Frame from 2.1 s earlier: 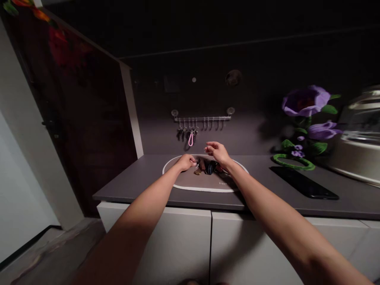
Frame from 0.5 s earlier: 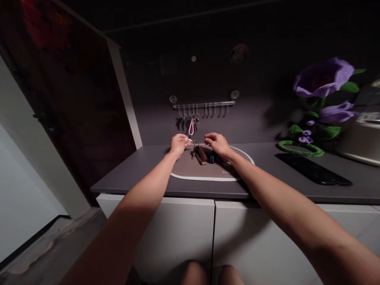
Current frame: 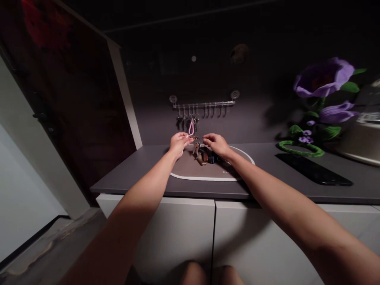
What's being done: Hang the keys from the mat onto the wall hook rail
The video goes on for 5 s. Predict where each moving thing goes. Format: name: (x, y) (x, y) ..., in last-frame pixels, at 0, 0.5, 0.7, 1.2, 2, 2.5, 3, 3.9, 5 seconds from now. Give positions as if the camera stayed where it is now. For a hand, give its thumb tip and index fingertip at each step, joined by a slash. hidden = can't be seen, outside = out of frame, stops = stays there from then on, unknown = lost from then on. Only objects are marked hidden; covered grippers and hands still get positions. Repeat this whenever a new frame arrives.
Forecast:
keys with tan leather fob: (198, 150) (198, 150) (199, 149) (202, 147) (207, 133) (206, 124) stops
left hand: (188, 136)/(187, 136) (190, 135)/(188, 134) (190, 134)/(188, 133) (191, 135)/(188, 133) (199, 141)/(200, 144) (199, 141)/(200, 146) (198, 142)/(199, 146) (197, 143)/(200, 146) (198, 151)/(199, 153)
right hand: (203, 140)/(202, 138) (200, 140)/(198, 139) (200, 139)/(200, 138) (205, 133)/(204, 133) (208, 121)/(210, 123) (207, 113)/(208, 113) (207, 113)/(209, 114) (206, 121)/(207, 120) (205, 148)/(204, 148)

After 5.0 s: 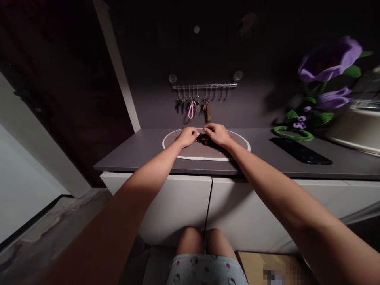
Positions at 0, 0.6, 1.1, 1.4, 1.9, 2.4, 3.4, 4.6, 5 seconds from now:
dark keys with brown strap: (202, 139) (200, 137) (200, 134) (200, 133) (199, 134) (203, 132) (213, 106) (212, 110) (212, 110)
left hand: (198, 134)/(198, 136) (197, 127)/(197, 129) (193, 120)/(193, 122) (193, 119)/(192, 121) (198, 120)/(197, 122) (199, 119)/(200, 120) (200, 125)/(202, 130) (202, 128)/(203, 131) (203, 133)/(205, 134)
right hand: (205, 131)/(204, 131) (203, 131)/(202, 130) (203, 128)/(200, 128) (201, 127)/(199, 127) (202, 125)/(201, 125) (206, 120)/(205, 122) (215, 95)/(216, 96) (212, 98)/(214, 101) (214, 102)/(214, 102)

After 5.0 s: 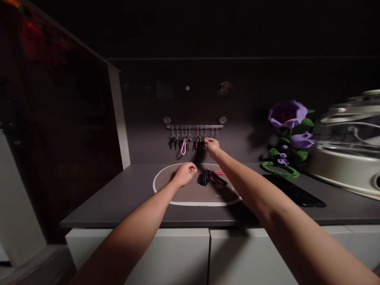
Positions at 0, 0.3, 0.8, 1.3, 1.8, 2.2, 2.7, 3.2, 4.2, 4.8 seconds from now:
silver keys on ring: hidden hidden hidden (196, 177) (196, 176) (194, 175) (193, 171) (194, 168) (200, 167) (203, 166)
left hand: (195, 171)/(197, 172) (200, 175)/(199, 173) (200, 183)/(201, 177) (198, 182)/(200, 178) (195, 178)/(196, 179) (192, 177)/(193, 177) (187, 169)/(189, 170) (187, 162)/(187, 163) (188, 158)/(186, 158) (187, 158)/(184, 159)
right hand: (203, 140)/(204, 140) (209, 145)/(209, 143) (220, 163)/(221, 162) (220, 164)/(219, 163) (219, 164)/(219, 164) (219, 165)/(219, 164) (218, 164)/(217, 164) (216, 164)/(214, 165) (205, 168)/(202, 165) (208, 162)/(208, 163)

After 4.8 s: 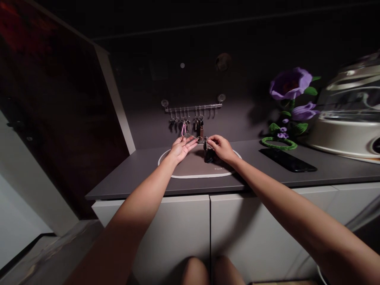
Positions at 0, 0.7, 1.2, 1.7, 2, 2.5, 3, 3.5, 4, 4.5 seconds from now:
silver keys on ring: (203, 144) (204, 137) (205, 133) (207, 122) (206, 119) (206, 120) (206, 124) (207, 128) stops
left hand: (187, 139)/(185, 139) (193, 142)/(190, 141) (200, 145)/(198, 146) (199, 144)/(198, 147) (199, 144)/(198, 147) (199, 144)/(197, 147) (198, 144)/(197, 147) (199, 147)/(197, 148) (202, 147)/(200, 148) (216, 154)/(207, 150)
right hand: (208, 140)/(208, 141) (212, 131)/(212, 134) (210, 121)/(211, 125) (210, 116)/(209, 117) (209, 113)/(208, 114) (208, 114)/(209, 114) unknown

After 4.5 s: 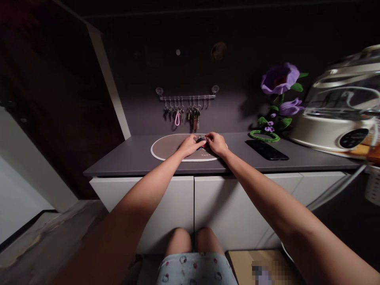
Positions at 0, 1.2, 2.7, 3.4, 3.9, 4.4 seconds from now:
keys with black and green remote: (201, 141) (197, 139) (193, 134) (202, 132) (204, 128) (208, 115)
left hand: (205, 142)/(198, 138) (192, 135)/(195, 139) (186, 129)/(191, 128) (195, 130)/(195, 130) (198, 134)/(197, 131) (191, 131)/(192, 137)
right hand: (208, 138)/(205, 137) (206, 138)/(204, 137) (202, 132)/(202, 134) (210, 121)/(210, 125) (208, 113)/(209, 118) (209, 99)/(209, 106)

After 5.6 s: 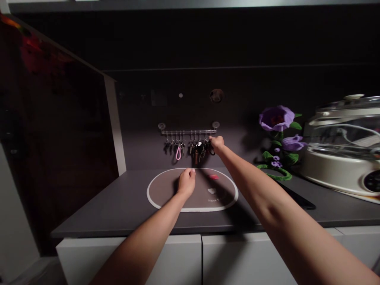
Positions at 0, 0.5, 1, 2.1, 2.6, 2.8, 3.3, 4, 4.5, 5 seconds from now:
key with red tag: (214, 177) (214, 177) (214, 177) (210, 177) (209, 177) (208, 175) (209, 174) (214, 159) (216, 143) (213, 143)
left hand: (193, 170)/(195, 176) (193, 170)/(194, 176) (194, 174)/(195, 176) (206, 176)/(208, 176) (206, 176)/(207, 177) (205, 173)/(207, 175) (206, 168)/(207, 170) (201, 166)/(203, 169) stops
right hand: (208, 136)/(209, 139) (208, 139)/(208, 142) (210, 146)/(210, 143) (215, 176)/(213, 177) (213, 177)/(212, 177) (212, 176)/(211, 176) (211, 171)/(210, 171) (215, 154)/(217, 156) (214, 138)/(215, 140) (213, 141)/(213, 141)

